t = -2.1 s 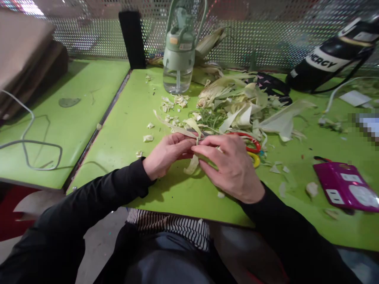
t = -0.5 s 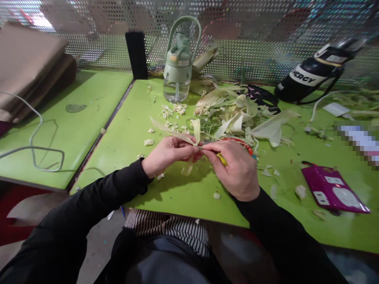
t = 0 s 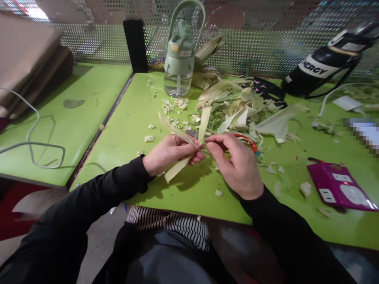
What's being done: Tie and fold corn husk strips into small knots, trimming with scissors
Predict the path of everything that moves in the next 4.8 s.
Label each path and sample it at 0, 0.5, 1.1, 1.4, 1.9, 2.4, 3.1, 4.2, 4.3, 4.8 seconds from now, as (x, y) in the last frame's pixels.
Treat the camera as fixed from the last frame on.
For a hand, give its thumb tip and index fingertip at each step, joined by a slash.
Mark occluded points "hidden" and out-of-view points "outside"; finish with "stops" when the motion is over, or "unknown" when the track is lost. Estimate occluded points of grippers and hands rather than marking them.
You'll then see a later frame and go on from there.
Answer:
knotted corn husk strips: (198, 144) (200, 153) (194, 139) (196, 143) (199, 143) (194, 137) (198, 141) (200, 141) (201, 142) (194, 144)
left hand: (200, 146)/(201, 151) (204, 155)/(207, 162) (192, 141)/(198, 139) (198, 144)/(198, 141) (203, 148)/(200, 145) (193, 136)/(191, 136) (202, 152)/(200, 153) (203, 149)/(201, 154) (205, 147)/(203, 151) (202, 157)/(199, 158)
right hand: (205, 144)/(204, 146) (200, 146)/(204, 154) (207, 147)/(197, 144) (199, 153)/(195, 151) (204, 143)/(208, 145) (200, 149)/(198, 142) (203, 144)/(207, 146) (199, 145)/(207, 142) (201, 144)/(206, 143) (197, 150)/(194, 150)

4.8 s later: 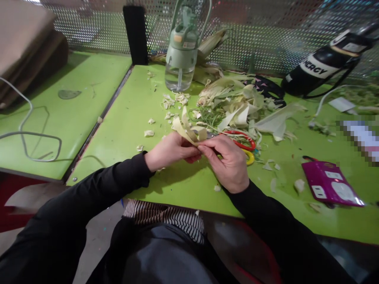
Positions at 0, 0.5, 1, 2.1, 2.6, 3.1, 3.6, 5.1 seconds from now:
knotted corn husk strips: (195, 140) (202, 139) (203, 149) (200, 148) (200, 147) (199, 143) (202, 146) (203, 145)
left hand: (203, 152)/(200, 154) (207, 143)/(202, 157) (205, 154)/(201, 165) (199, 145)/(199, 156) (198, 157)/(201, 159) (200, 157)/(197, 159) (203, 158)/(200, 159) (203, 156)/(199, 155)
right hand: (199, 145)/(195, 146) (204, 141)/(202, 140) (209, 147)/(209, 145) (205, 151)/(201, 152) (205, 152)/(202, 155) (203, 152)/(198, 155) (212, 149)/(208, 152) (214, 151)/(210, 155)

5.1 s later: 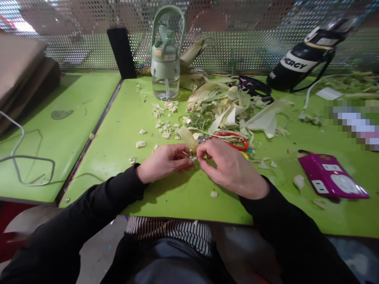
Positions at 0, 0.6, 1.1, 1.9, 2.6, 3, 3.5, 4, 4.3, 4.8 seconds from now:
left hand: (195, 162)/(191, 162) (195, 166)/(191, 167) (194, 157)/(193, 158) (198, 163)/(193, 163) (196, 164)/(195, 165) (196, 160)/(195, 158) (197, 161)/(194, 160) (200, 159)/(195, 159) (197, 158)/(194, 157) (198, 160)/(195, 145)
right hand: (204, 156)/(200, 161) (203, 158)/(201, 162) (199, 154)/(197, 156) (200, 155)/(202, 157) (200, 159)/(202, 161) (198, 154)/(195, 156) (195, 149)/(204, 149) (194, 151)/(201, 153) (191, 153)/(202, 151) (203, 139)/(210, 155)

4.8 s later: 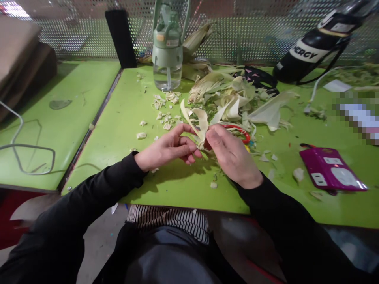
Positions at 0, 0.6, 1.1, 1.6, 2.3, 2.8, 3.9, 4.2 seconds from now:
knotted corn husk strips: (201, 141) (203, 139) (210, 139) (195, 138) (191, 139) (193, 138) (198, 146) (192, 139)
left hand: (200, 151)/(197, 135) (197, 146)/(194, 133) (195, 167)/(199, 156) (192, 139)/(198, 135) (196, 144)/(193, 141) (193, 143)/(193, 141) (200, 148)/(195, 160) (191, 134)/(190, 139)
right hand: (206, 128)/(212, 146) (192, 147)/(196, 143) (204, 141)/(208, 132) (193, 140)/(194, 130) (193, 140)/(196, 140) (197, 141)/(199, 140) (200, 131)/(202, 141) (188, 144)/(193, 140)

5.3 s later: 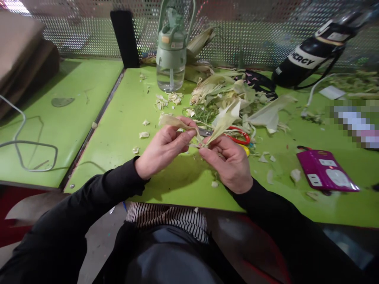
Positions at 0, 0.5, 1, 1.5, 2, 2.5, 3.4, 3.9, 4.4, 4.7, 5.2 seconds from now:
knotted corn husk strips: (202, 143) (199, 142) (195, 141) (198, 143) (195, 140) (197, 138) (196, 136) (194, 142) (194, 139) (197, 141) (199, 143)
left hand: (205, 130)/(196, 132) (203, 147)/(201, 140) (198, 141)/(199, 140) (200, 146)/(199, 147) (191, 141)/(198, 140) (199, 140)/(201, 138) (194, 140)/(198, 135) (195, 145)/(195, 144) (192, 137)/(198, 138) (201, 143)/(200, 147) (201, 143)/(201, 147)
right hand: (200, 147)/(200, 147) (205, 137)/(205, 138) (194, 148)/(199, 149) (201, 134)/(202, 141) (215, 126)/(212, 134) (191, 149)/(196, 165) (200, 140)/(202, 141) (200, 148)/(200, 159) (199, 136)/(203, 142) (199, 136)/(205, 142) (199, 135)/(201, 140)

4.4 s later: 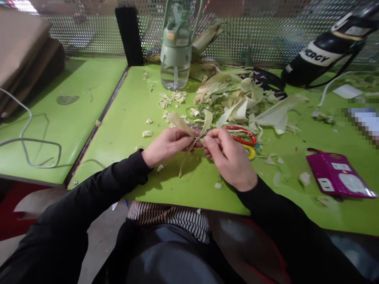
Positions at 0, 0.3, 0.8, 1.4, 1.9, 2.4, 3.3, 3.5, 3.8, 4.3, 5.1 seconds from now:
knotted corn husk strips: (197, 139) (201, 141) (203, 143) (202, 142) (198, 133) (192, 121) (191, 136) (197, 139) (197, 137) (184, 125) (193, 137)
left hand: (196, 137)/(202, 138) (205, 143)/(203, 148) (204, 143)/(205, 147) (207, 147)/(203, 151) (195, 133)/(198, 135) (190, 125)/(192, 120) (196, 135)/(196, 136) (196, 142)/(197, 139) (198, 138)/(195, 138) (187, 126)/(187, 128) (197, 140)/(194, 143)
right hand: (203, 136)/(206, 142) (202, 136)/(209, 142) (203, 134)/(205, 140) (199, 137)/(202, 139) (215, 122)/(212, 126) (191, 146)/(193, 147) (197, 149)/(196, 152) (204, 139)/(205, 143) (198, 137)/(204, 143) (198, 142)/(201, 144) (204, 138)/(212, 127)

